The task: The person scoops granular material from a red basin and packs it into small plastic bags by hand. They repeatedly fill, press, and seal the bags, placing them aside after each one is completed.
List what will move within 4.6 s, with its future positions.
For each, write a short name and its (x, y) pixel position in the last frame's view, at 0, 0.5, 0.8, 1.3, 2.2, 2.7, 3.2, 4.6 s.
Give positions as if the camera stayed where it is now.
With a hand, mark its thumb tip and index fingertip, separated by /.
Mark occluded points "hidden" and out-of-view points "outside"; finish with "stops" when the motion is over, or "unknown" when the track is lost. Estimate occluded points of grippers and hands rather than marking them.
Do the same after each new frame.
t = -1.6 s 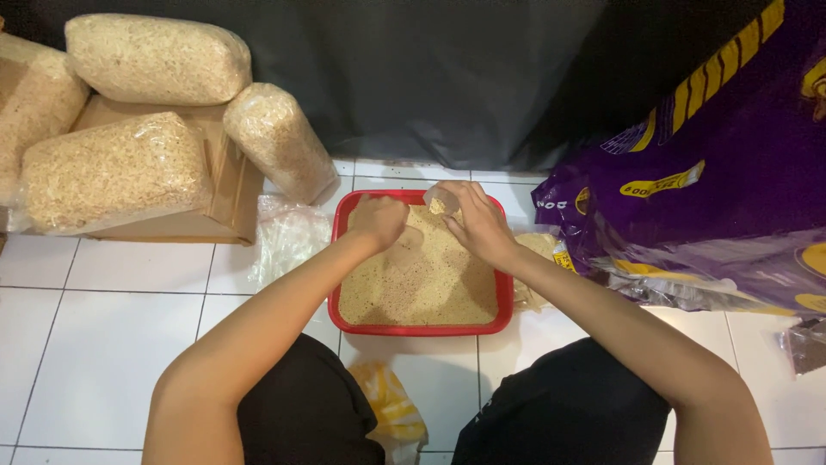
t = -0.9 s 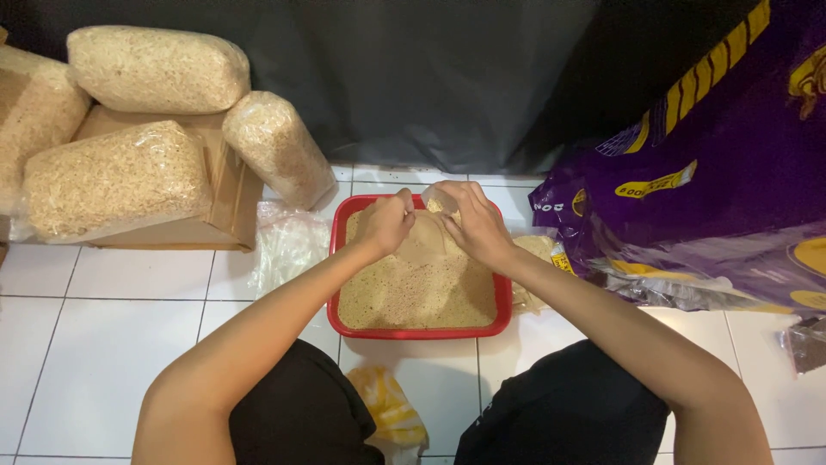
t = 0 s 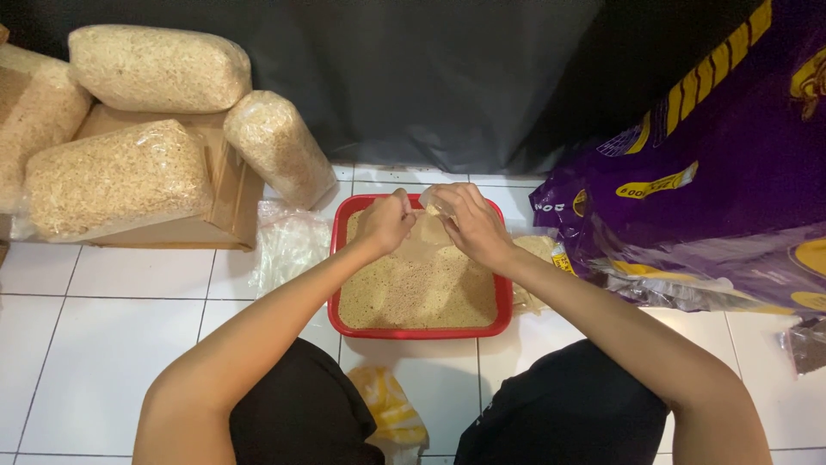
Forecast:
small clear plastic cup: (439, 201) (439, 201) (437, 203) (436, 203) (437, 203) (438, 203) (438, 205) (458, 205)
right hand: (446, 216)/(433, 194) (444, 217)/(431, 194) (441, 219)/(429, 199) (443, 219)/(428, 198) (444, 218)/(426, 200) (446, 217)/(428, 199) (446, 218)/(426, 204) (458, 225)/(457, 194)

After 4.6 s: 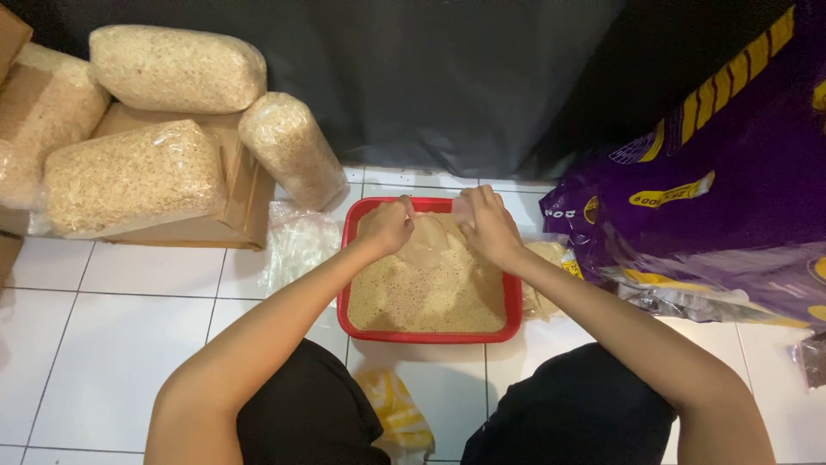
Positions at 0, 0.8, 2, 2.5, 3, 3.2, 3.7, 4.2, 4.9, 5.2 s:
small clear plastic cup: (465, 208) (468, 255) (442, 275) (444, 291) (463, 262) (473, 245) (481, 218) (471, 220) (465, 214) (457, 212)
right hand: (464, 228)/(464, 197) (473, 271)/(465, 263) (453, 304)/(439, 288) (438, 313)/(427, 286) (471, 287)/(459, 256) (480, 263)/(469, 234) (477, 241)/(481, 208) (471, 240)/(476, 209) (466, 236)/(465, 204) (458, 233)/(457, 201)

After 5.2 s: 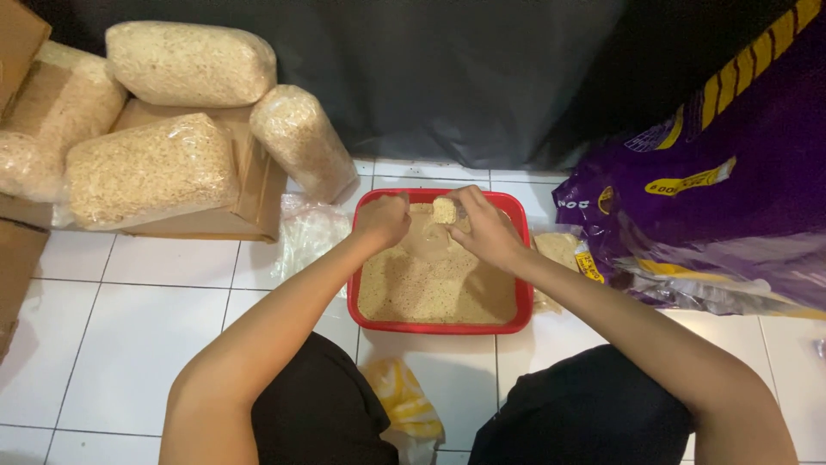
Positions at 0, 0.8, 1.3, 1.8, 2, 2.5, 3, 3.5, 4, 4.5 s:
left hand: (405, 219)/(403, 215) (409, 220)/(405, 214) (407, 223)/(406, 211) (416, 222)/(417, 223) (415, 215)/(409, 218) (428, 231)/(423, 222) (422, 220)/(413, 220) (423, 226)/(411, 229) (412, 223)/(408, 226) (411, 218)/(413, 226)

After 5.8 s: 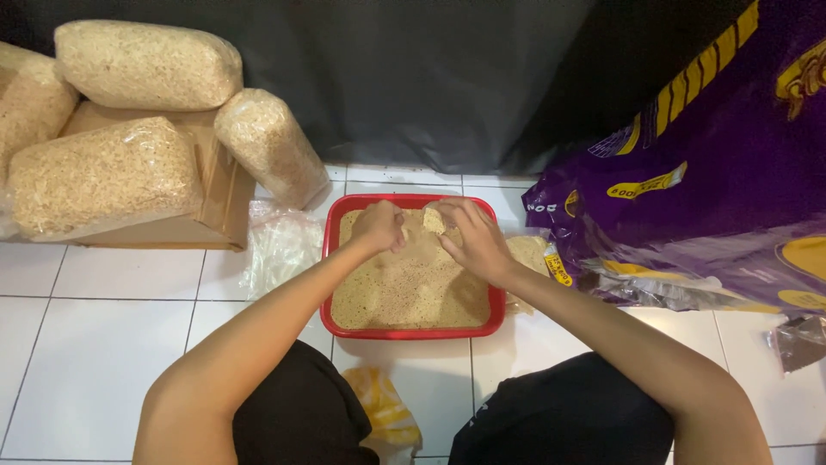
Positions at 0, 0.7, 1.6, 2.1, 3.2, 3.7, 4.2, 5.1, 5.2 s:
left hand: (401, 225)/(405, 237) (398, 226)/(401, 235) (404, 230)/(397, 237) (399, 230)/(396, 236) (405, 235)/(400, 229) (403, 234)/(402, 217) stops

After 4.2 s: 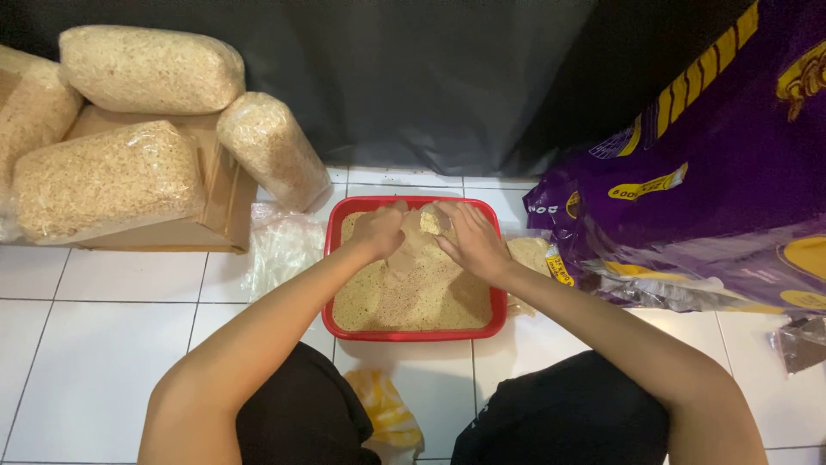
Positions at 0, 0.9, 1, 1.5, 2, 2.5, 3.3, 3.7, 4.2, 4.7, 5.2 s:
left hand: (400, 233)/(404, 212) (405, 233)/(401, 221) (405, 233)/(402, 216) (402, 231)/(400, 213) (402, 229)/(399, 213) (406, 231)/(398, 226) (403, 229)/(403, 224) (402, 229)/(403, 225) (399, 231)/(399, 226) stops
right hand: (439, 237)/(435, 205) (436, 240)/(425, 211) (437, 235)/(431, 206) (438, 233)/(430, 206) (439, 231)/(437, 210) (436, 236)/(423, 210) stops

